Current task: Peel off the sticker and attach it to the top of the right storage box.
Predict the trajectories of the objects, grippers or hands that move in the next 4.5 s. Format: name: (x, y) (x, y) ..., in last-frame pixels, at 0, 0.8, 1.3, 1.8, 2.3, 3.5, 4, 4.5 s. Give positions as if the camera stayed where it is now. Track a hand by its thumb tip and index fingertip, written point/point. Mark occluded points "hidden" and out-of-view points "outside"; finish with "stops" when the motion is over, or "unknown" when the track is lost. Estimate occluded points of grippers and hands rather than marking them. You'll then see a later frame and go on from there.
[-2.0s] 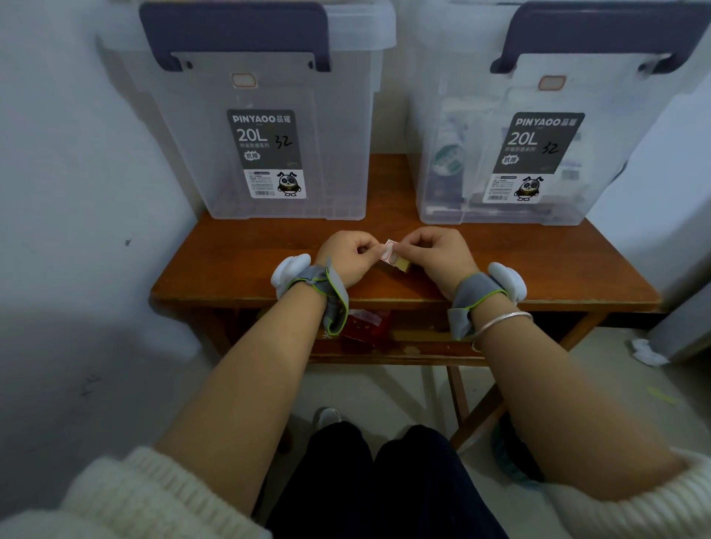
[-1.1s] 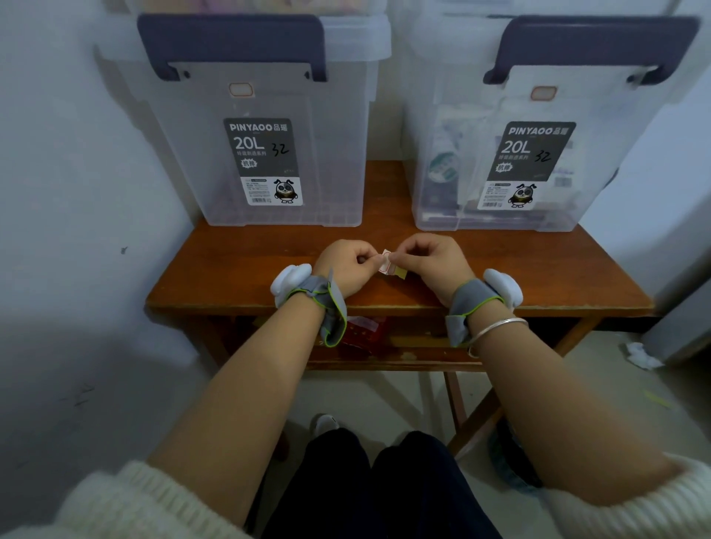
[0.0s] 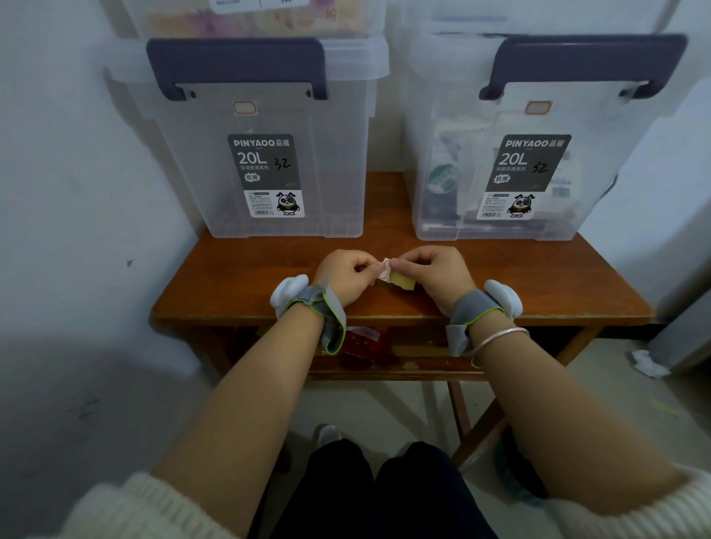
yellow sticker backing strip: (400, 279) (403, 280) (403, 282) (404, 284) (405, 286) (397, 284) (392, 276) (386, 269)
left hand: (382, 260)/(381, 273) (383, 262)/(381, 278) (385, 263)/(385, 277) (386, 263)/(383, 278) (382, 261)/(382, 276) (380, 261)/(378, 279) (375, 254)/(374, 271) (367, 251)/(363, 264)
right hand: (386, 261)/(390, 267) (386, 264)/(393, 266) (387, 268)/(394, 267) (388, 270)/(395, 267) (391, 269)/(393, 265) (396, 267)/(391, 266) (399, 264)/(396, 263) (402, 260)/(398, 260)

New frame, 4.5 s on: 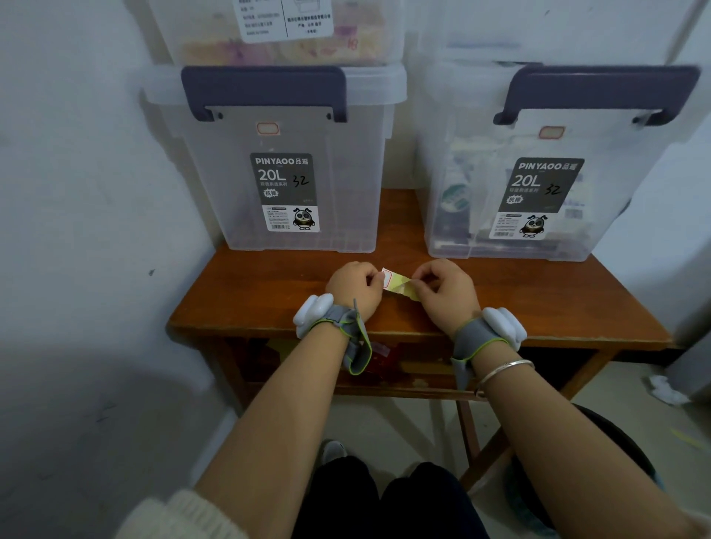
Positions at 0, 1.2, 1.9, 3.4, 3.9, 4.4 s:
small red-bordered white sticker: (403, 283) outside outside outside stops
left hand: (380, 267)/(375, 279) outside outside outside outside outside
right hand: (414, 277)/(410, 277) outside outside outside outside outside

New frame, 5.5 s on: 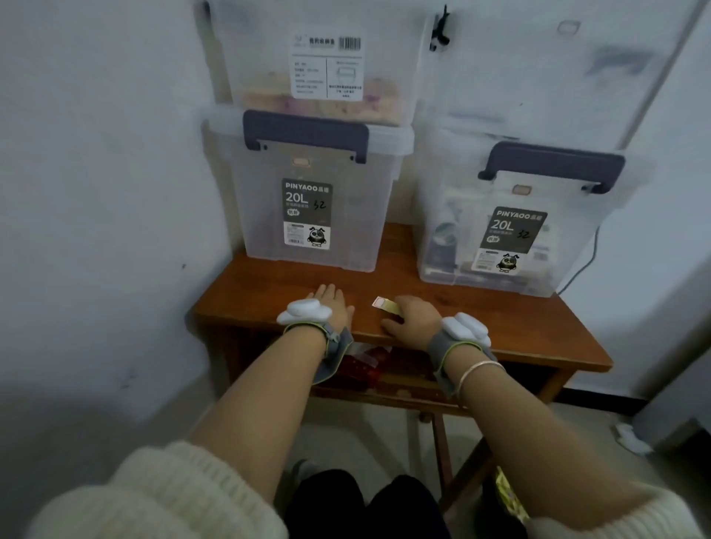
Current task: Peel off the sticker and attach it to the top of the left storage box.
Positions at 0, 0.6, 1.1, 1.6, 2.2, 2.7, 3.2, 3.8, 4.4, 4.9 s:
yellow sticker backing strip: (389, 307) (377, 334) (411, 277) (403, 294) (393, 293) (392, 293) (390, 297) stops
small red-bordered white sticker: (378, 302) (369, 334) (401, 286) (408, 311) (401, 308) (401, 306) (400, 306) hidden hidden hidden
left hand: (347, 302)/(333, 285) (347, 302)/(336, 283) (360, 265)/(353, 274) (387, 276)/(383, 289) (378, 283)/(378, 289) (378, 281)/(378, 289) (382, 291)/(383, 284) (385, 296)/(383, 293) stops
right hand: (382, 318)/(395, 312) (387, 331)/(375, 319) (417, 283)/(405, 275) (405, 300)/(406, 265) (402, 296)/(395, 285) (405, 298)/(397, 295) (402, 296)/(400, 288) (397, 296)/(404, 296) (405, 293)/(408, 293) (400, 292)/(410, 295)

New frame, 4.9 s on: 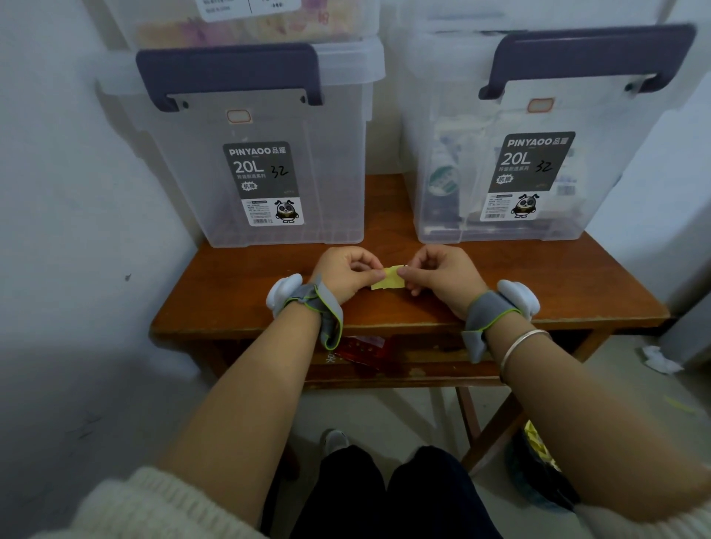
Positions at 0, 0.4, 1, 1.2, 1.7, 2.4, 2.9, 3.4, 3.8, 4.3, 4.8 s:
small red-bordered white sticker: hidden hidden hidden hidden hidden hidden (400, 285) (399, 285) (400, 279) (403, 274) (410, 266)
left hand: (383, 273)/(381, 271) (383, 272)/(383, 269) (382, 273)/(379, 271) (382, 272)/(380, 272) (382, 274)/(379, 272) (380, 270)/(378, 271) (373, 263)/(375, 265) (372, 261)/(374, 264) (374, 262)/(374, 264) (375, 266)/(371, 266) (369, 268)/(365, 265)
right hand: (395, 270)/(407, 272) (399, 270)/(408, 260) (403, 271)/(407, 264) (405, 273)/(409, 264) (395, 270)/(405, 262) (402, 268)/(396, 255) (398, 271)/(388, 266) (402, 271)/(389, 265) (406, 267)/(396, 266) (414, 266)/(406, 264) (421, 258)/(413, 255)

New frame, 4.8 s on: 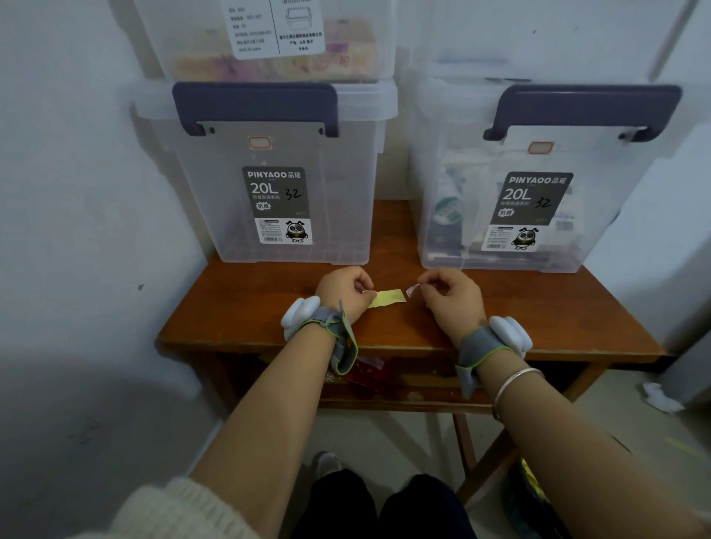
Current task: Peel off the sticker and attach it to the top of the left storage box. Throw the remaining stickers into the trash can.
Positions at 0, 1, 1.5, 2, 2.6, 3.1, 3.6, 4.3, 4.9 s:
yellow sticker backing strip: (387, 298) (374, 300) (374, 300) (374, 300) (374, 300) (374, 300) (374, 300) (374, 300) (362, 313)
small red-bordered white sticker: (412, 290) (272, 7) outside outside outside outside outside outside hidden
left hand: (373, 290)/(369, 287) (209, 21)/(219, 20) outside outside outside outside outside (315, 231)/(309, 220) (332, 300)/(322, 276)
right hand: (424, 283)/(416, 280) (297, 1)/(287, 3) outside outside outside outside outside (368, 217)/(363, 208) (345, 331)/(359, 288)

